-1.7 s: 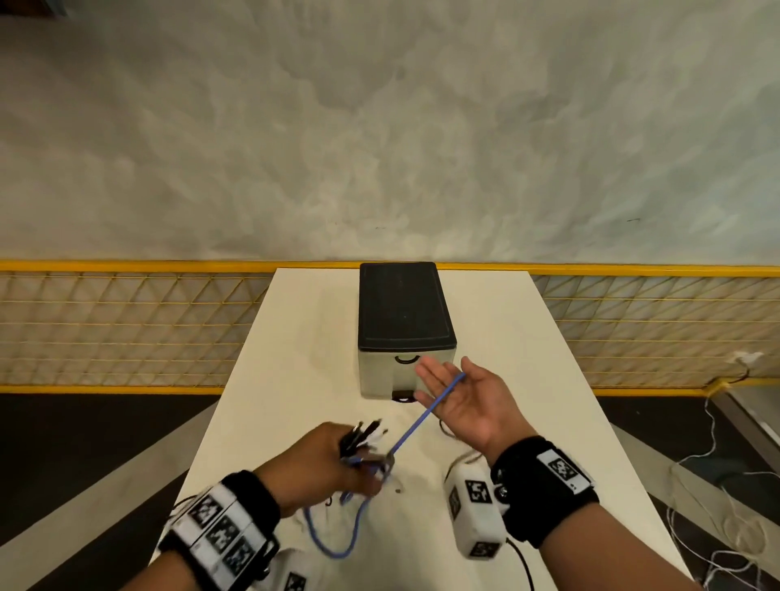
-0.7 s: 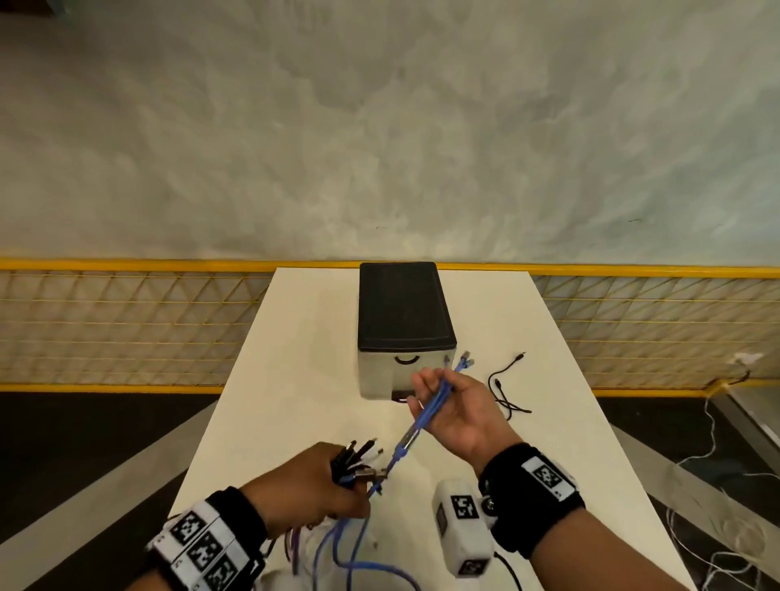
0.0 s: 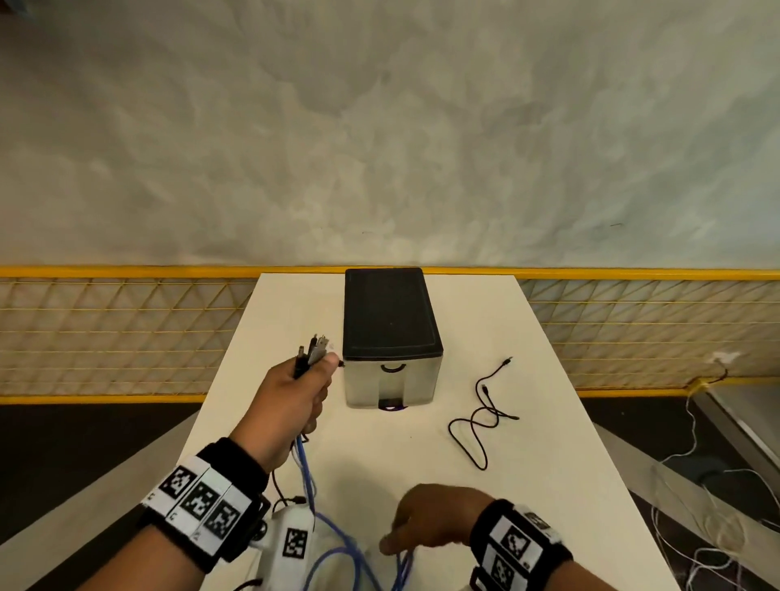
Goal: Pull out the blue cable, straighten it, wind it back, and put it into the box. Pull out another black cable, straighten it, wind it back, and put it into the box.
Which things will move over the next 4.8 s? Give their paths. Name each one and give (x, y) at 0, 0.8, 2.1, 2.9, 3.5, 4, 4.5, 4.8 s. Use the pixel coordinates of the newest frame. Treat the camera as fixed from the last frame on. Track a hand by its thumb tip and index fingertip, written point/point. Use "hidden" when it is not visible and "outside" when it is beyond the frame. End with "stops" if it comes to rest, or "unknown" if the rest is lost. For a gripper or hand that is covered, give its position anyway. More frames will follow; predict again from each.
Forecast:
bundle of blue, black and white cables: (305, 402) (334, 377) (373, 355) (268, 390) (400, 408) (338, 443) (282, 344) (371, 328)
thin black cable: (481, 417) (478, 400) (377, 451) (361, 425) (405, 431) (435, 448) (342, 506) (448, 521)
left hand: (331, 355)/(320, 379) (356, 364)/(343, 387) (401, 345)/(397, 362) (294, 372)/(284, 390) (421, 432)/(417, 420) (351, 465)/(340, 468) (314, 326)/(314, 342) (400, 261)/(403, 297)
right hand: (377, 537)/(400, 544) (484, 365)/(493, 360) (386, 395)/(384, 391) (453, 389)/(457, 396) (418, 386)/(385, 394) (487, 409)/(483, 400) (472, 455)/(484, 501) (403, 366)/(399, 332)

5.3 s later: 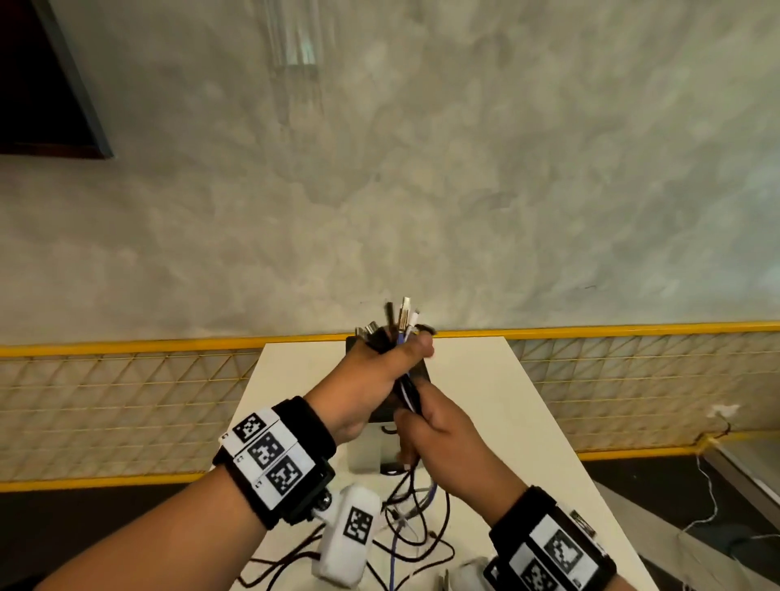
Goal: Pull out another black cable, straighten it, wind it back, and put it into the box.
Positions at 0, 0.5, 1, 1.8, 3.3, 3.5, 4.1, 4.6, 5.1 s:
bundle of blue, black and white cables: (400, 372) (381, 404) (382, 464) (408, 465) (394, 395) (382, 351) (378, 381) (376, 385) (375, 449)
left hand: (427, 335)/(437, 354) (373, 302)/(384, 343) (418, 444)/(401, 465) (405, 479)/(394, 476) (404, 374)/(397, 397) (384, 324)/(376, 340) (412, 382)/(406, 381) (394, 359)/(395, 367) (398, 465)/(399, 453)
right hand: (401, 412)/(382, 393) (396, 466)/(389, 467) (390, 494)/(393, 462) (407, 470)/(408, 428) (382, 437)/(395, 388) (396, 425)/(402, 419) (388, 435)/(391, 383) (387, 480)/(389, 462) (400, 468)/(388, 452)

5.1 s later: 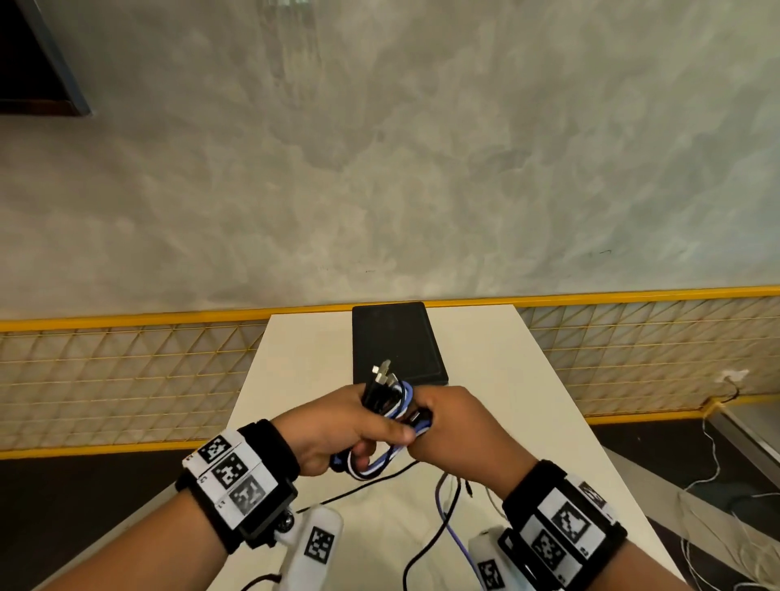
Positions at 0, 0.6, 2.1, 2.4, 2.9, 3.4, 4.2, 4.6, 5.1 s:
bundle of blue, black and white cables: (385, 420) (388, 408) (408, 426) (408, 426) (411, 401) (385, 374) (391, 445) (392, 451) (400, 457)
thin black cable: hidden hidden (402, 536) (399, 541) (391, 512) (383, 517) (369, 526) (355, 518) hidden
left hand: (409, 437)/(410, 424) (384, 428)/(389, 421) (432, 450)/(439, 421) (433, 459)/(443, 434) (432, 429)/(437, 407) (406, 374)/(403, 382) (411, 467)/(420, 441) (417, 439)/(424, 428) (416, 481)/(422, 462)
right hand: (411, 439)/(398, 423) (417, 476)/(411, 448) (417, 389)/(402, 388) (416, 380)/(412, 365) (429, 354)/(411, 353) (380, 478)/(368, 439) (410, 436)/(421, 442) (422, 439)/(422, 440) (410, 434)/(415, 433)

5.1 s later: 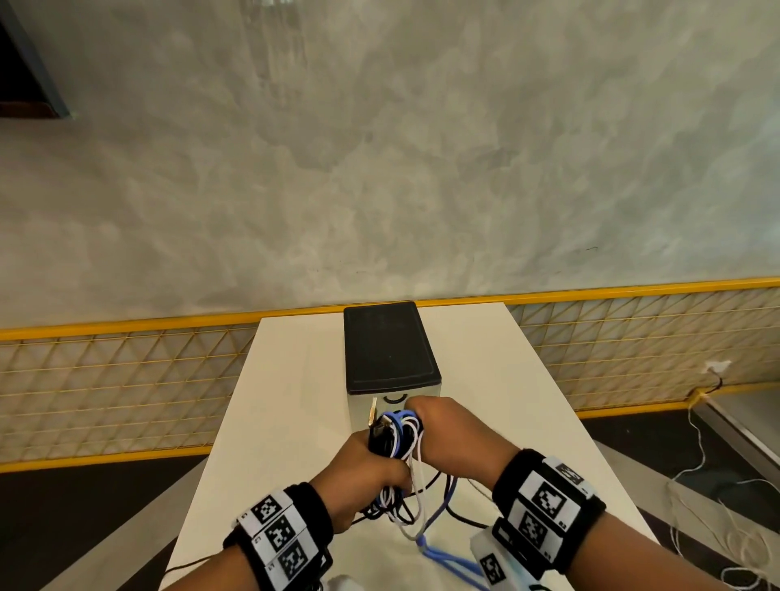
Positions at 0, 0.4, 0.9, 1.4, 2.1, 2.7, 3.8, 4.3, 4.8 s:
bundle of blue, black and white cables: (395, 457) (393, 471) (398, 477) (399, 477) (372, 419) (402, 423) (371, 389) (315, 330) (349, 375)
thin black cable: hidden hidden hidden hidden (386, 516) (368, 495) (392, 523) (435, 563) (415, 550)
left hand: (412, 481)/(417, 462) (423, 475)/(426, 476) (422, 496)/(423, 480) (429, 484)/(435, 464) (390, 424)/(394, 412) (427, 434)/(430, 411) (396, 377)/(386, 381) (341, 333)/(324, 331) (373, 381)/(366, 372)
right hand: (404, 434)/(410, 433) (417, 440)/(415, 424) (413, 438)/(414, 424) (409, 441)/(417, 426) (432, 407)/(437, 419) (409, 403)/(380, 397) (393, 476)/(392, 480) (435, 455)/(442, 463) (438, 388)/(438, 339)

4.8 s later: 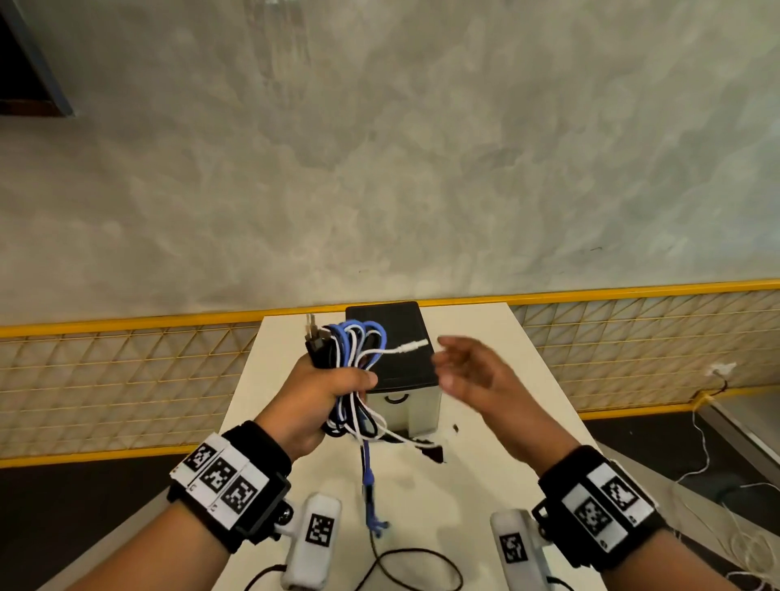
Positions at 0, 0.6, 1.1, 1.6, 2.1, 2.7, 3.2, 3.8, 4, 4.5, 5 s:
bundle of blue, black and white cables: (350, 375) (369, 412) (366, 400) (369, 411) (361, 397) (361, 424) (380, 467) (381, 465) (382, 452) (371, 428) (387, 438)
thin black cable: (414, 552) (394, 531) (395, 533) (394, 534) (395, 533) (411, 533) (430, 516) (427, 514) (420, 511) (402, 517) (362, 520)
left hand: (374, 381)/(367, 372) (396, 421)/(401, 396) (385, 400)/(388, 381) (385, 418)/(392, 397) (382, 401)/(381, 383) (388, 434)/(380, 426) (407, 486)/(415, 454) (399, 488)/(412, 459) (397, 473)/(413, 446) (391, 445)/(399, 427) (410, 454)/(414, 419)
right hand: (439, 389)/(439, 340) (392, 366)/(402, 365) (396, 433)/(387, 409) (394, 442)/(372, 404) (399, 445)/(417, 383) (408, 488)/(413, 481) (401, 453)/(416, 456) (390, 477)/(370, 448) (396, 480)/(376, 426) (427, 412)/(422, 426) (401, 381)/(375, 390)

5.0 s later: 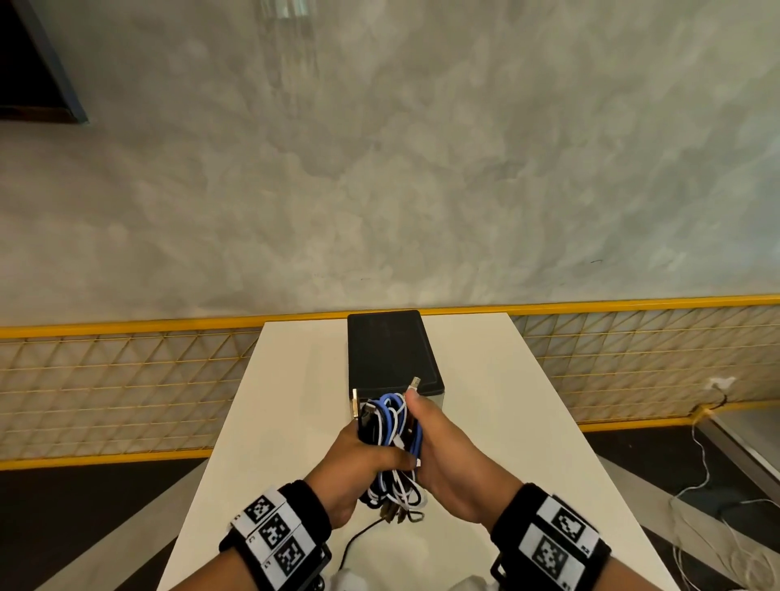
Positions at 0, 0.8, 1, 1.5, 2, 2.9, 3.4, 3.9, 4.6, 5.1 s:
bundle of blue, black and white cables: (390, 448) (384, 430) (377, 419) (349, 411) (369, 469) (374, 430) (374, 427) (341, 406) (377, 442) (387, 459)
thin black cable: (363, 531) (390, 520) (419, 527) (455, 551) (447, 497) (421, 504) (455, 551) hidden hidden hidden
left hand: (412, 465)/(417, 430) (407, 432)/(409, 409) (393, 421)/(396, 405) (366, 427)/(377, 420) (385, 494)/(395, 465) (392, 437)/(396, 420) (404, 429)/(391, 409) (370, 409)/(360, 398) (395, 446)/(399, 427) (406, 454)/(417, 436)
right hand: (405, 391)/(378, 400) (417, 378)/(391, 388) (421, 375)/(410, 355) (410, 511)/(415, 511) (408, 451)/(399, 459) (392, 428)/(390, 383) (398, 469)/(383, 450) (444, 442)/(433, 459) (394, 423)/(364, 426) (376, 451)/(370, 429)

